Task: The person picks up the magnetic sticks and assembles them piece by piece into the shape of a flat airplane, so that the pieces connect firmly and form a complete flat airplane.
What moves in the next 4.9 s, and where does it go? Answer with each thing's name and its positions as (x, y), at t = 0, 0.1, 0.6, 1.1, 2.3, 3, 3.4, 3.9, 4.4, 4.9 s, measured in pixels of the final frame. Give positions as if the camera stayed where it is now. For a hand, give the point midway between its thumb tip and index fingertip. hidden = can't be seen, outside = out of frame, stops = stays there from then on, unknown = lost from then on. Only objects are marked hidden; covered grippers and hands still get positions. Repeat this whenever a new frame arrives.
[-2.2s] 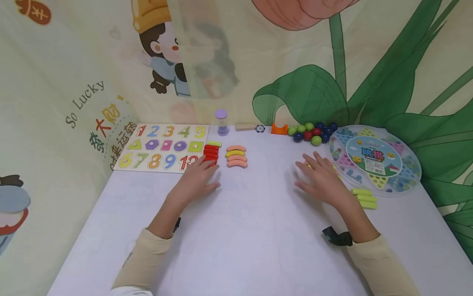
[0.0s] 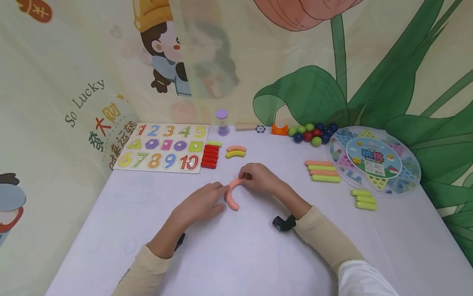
pink curved magnetic stick: (231, 202) (229, 205) (229, 211) stops
short red magnetic stick: (208, 165) (208, 165) (208, 165) (213, 169) (248, 178) (243, 182) stops
short red magnetic stick: (209, 160) (209, 160) (209, 160) (209, 160) (209, 160) (209, 160) (209, 160) (229, 168) (257, 200) (242, 210)
right hand: (238, 182) (235, 184) (224, 169) (214, 172) (240, 182) (241, 185) (214, 165) (230, 171) (257, 200) (234, 213)

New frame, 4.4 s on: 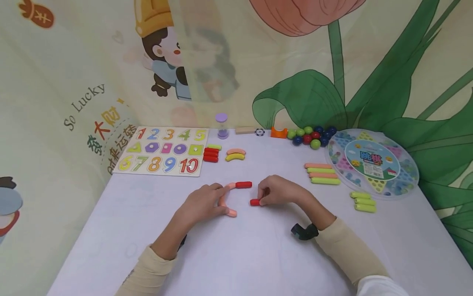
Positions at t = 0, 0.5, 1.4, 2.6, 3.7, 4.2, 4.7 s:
short red magnetic stick: (257, 202) (242, 213) stops
dark blue magnetic ball: (297, 141) (297, 141) (297, 141) (292, 146) (256, 179) stops
right hand: (257, 202) (235, 216) (250, 177) (289, 147) (253, 175) (322, 140) (304, 154)

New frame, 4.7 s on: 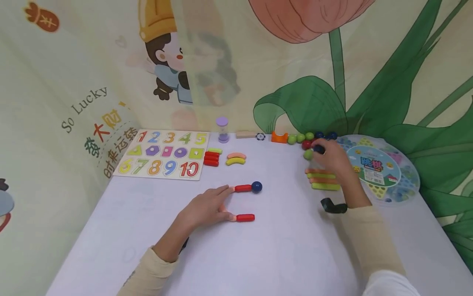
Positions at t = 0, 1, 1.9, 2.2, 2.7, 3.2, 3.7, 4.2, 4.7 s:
dark blue magnetic ball: (319, 149) (260, 216) stops
green magnetic ball: (309, 154) (301, 169) (299, 170) (300, 169) (298, 168) (299, 163) (311, 156) (323, 149) (323, 149)
right hand: (305, 159) (247, 220) (304, 172) (304, 173) (295, 169) (298, 164) (302, 155) (239, 159) (210, 170)

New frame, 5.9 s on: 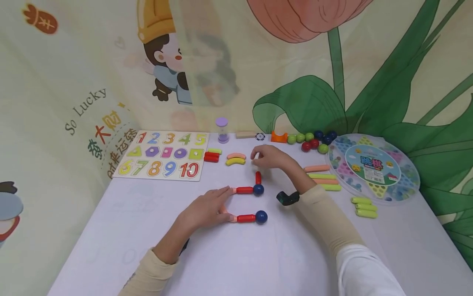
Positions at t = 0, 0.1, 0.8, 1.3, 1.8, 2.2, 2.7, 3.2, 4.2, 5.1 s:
green magnetic ball: (323, 149) (323, 149) (323, 149) (323, 149) (323, 149) (323, 149) (322, 148) (275, 160) (261, 165) (261, 165)
green magnetic ball: (291, 139) (291, 139) (291, 139) (291, 139) (291, 139) (291, 139) (291, 139) (291, 139) (290, 140) (274, 238)
short lime magnetic stick: (214, 150) (214, 150) (229, 155) (276, 200) (265, 232) (263, 235) stops
right hand: (248, 163) (237, 157) (227, 153) (266, 195) (256, 218) (278, 183) (320, 149) (272, 155) (289, 142) (269, 239)

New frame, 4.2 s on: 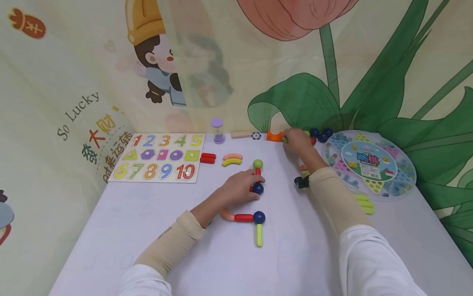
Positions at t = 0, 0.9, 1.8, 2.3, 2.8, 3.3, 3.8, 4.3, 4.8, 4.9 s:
green magnetic ball: (286, 138) (271, 238) (262, 254) stops
yellow curved magnetic stick: (232, 161) (232, 161) (232, 161) (232, 161) (228, 163) (255, 150) (265, 156) stops
left hand: (261, 192) (259, 223) (261, 220) (234, 200) (238, 205) unknown
right hand: (285, 141) (266, 239) (258, 258) (243, 165) (229, 167) (256, 151) (267, 156) (241, 154) (227, 163) (230, 157)

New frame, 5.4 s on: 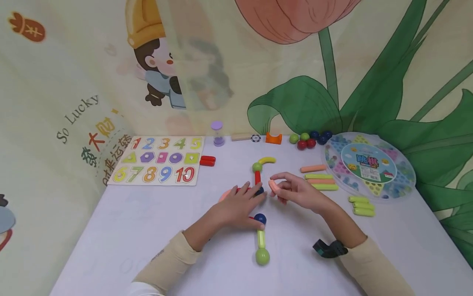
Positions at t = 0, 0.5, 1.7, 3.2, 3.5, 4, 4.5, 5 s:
pink curved magnetic stick: (224, 196) hidden hidden (215, 182) (215, 182) (215, 182) hidden hidden
short red magnetic stick: (258, 178) hidden hidden (244, 165) stops
dark blue magnetic ball: (259, 191) hidden hidden (245, 175) stops
dark blue magnetic ball: (260, 220) hidden hidden (249, 201) stops
green magnetic ball: (257, 167) hidden hidden (242, 154) (242, 154) (242, 154) hidden hidden
green magnetic ball: (262, 257) hidden hidden (253, 233) stops
short lime magnetic stick: (262, 238) hidden hidden (251, 216) stops
yellow curved magnetic stick: (267, 160) hidden hidden (250, 146) stops
pink curved magnetic stick: (274, 187) (279, 216) (265, 234) (269, 235) stops
red magnetic ball: (302, 145) (302, 145) (302, 145) (302, 145) (302, 145) (302, 145) (302, 143) (284, 150)
right hand: (271, 186) (272, 219) (257, 240) (263, 241) (264, 239) (275, 210) (299, 145) (282, 151)

